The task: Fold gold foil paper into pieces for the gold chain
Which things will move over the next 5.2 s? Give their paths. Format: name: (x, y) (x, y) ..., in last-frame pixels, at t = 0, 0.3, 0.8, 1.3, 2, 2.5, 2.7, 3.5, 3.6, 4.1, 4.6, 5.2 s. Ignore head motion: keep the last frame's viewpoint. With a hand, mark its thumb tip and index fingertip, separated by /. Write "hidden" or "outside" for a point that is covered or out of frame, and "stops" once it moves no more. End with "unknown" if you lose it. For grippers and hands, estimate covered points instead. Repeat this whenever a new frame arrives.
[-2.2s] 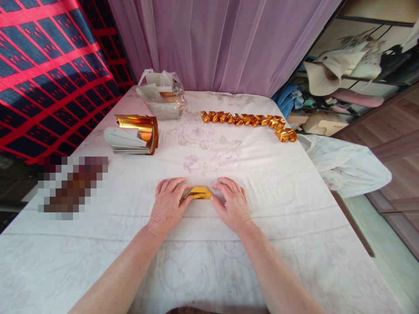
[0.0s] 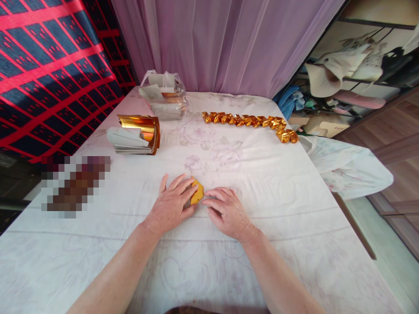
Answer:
folded gold foil paper piece: (196, 193) (199, 188) (200, 186) (199, 188) (196, 186) stops
left hand: (193, 203)/(199, 188) (194, 199)/(197, 198) (192, 197)/(195, 197) (192, 202)/(193, 197) (190, 199)/(191, 200) (187, 197)/(188, 188) (185, 196)/(189, 193) (191, 200)/(189, 194) (191, 201)/(190, 194) (190, 201)/(190, 194) (185, 196)/(190, 194) (188, 196)/(190, 194)
right hand: (209, 208)/(200, 205) (210, 207)/(201, 203) (203, 207)/(198, 198) (205, 207)/(201, 196) (210, 205)/(201, 197) (208, 205)/(199, 199) (208, 205)/(199, 199) (205, 201)/(195, 192) (203, 199)/(195, 193) (200, 200)/(193, 199) (200, 194)/(200, 197) (199, 190)/(200, 194)

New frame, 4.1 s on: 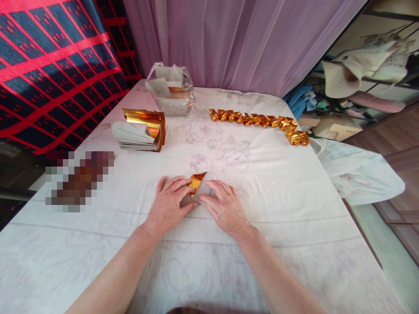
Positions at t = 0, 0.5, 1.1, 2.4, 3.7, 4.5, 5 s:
right hand: (205, 201)/(198, 199) (205, 194)/(205, 197) (204, 190)/(204, 194) stops

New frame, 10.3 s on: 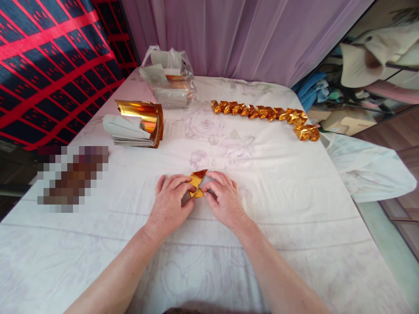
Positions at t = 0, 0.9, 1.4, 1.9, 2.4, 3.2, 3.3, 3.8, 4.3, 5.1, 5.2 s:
left hand: (188, 197)/(194, 193) (191, 197)/(194, 192) (191, 195)/(194, 193) (188, 193)/(194, 192) (182, 189)/(189, 189) (190, 195)/(189, 188) (188, 194)/(189, 187) (195, 199)/(199, 194) (196, 199)/(201, 190) (198, 204)/(204, 190) (198, 204)/(204, 189)
right hand: (208, 191)/(202, 193) (209, 193)/(202, 193) (224, 184)/(216, 174) (225, 186)/(214, 175) (226, 188)/(214, 179) (218, 187)/(208, 188) (215, 188)/(207, 190) (209, 192)/(203, 192) (209, 188)/(206, 190) (216, 187)/(210, 185) (216, 187)/(210, 186)

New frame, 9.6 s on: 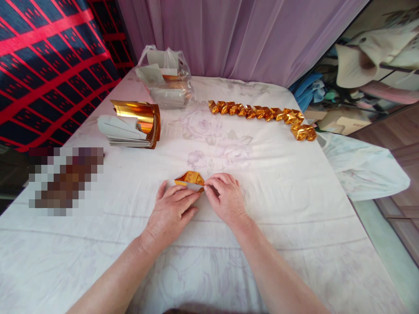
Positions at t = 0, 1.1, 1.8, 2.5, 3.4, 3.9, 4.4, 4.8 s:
left hand: (192, 204)/(201, 195) (192, 205)/(200, 195) (192, 205)/(200, 198) (194, 205)/(201, 197) (191, 204)/(197, 204) (185, 200)/(189, 202) (173, 193)/(183, 194) (171, 189)/(180, 188)
right hand: (206, 185)/(204, 187) (206, 186)/(206, 190) (206, 187)/(204, 187) (203, 189)/(204, 186) (211, 186)/(204, 187) (203, 189)/(203, 188) (197, 194)/(203, 188) (199, 193)/(203, 187)

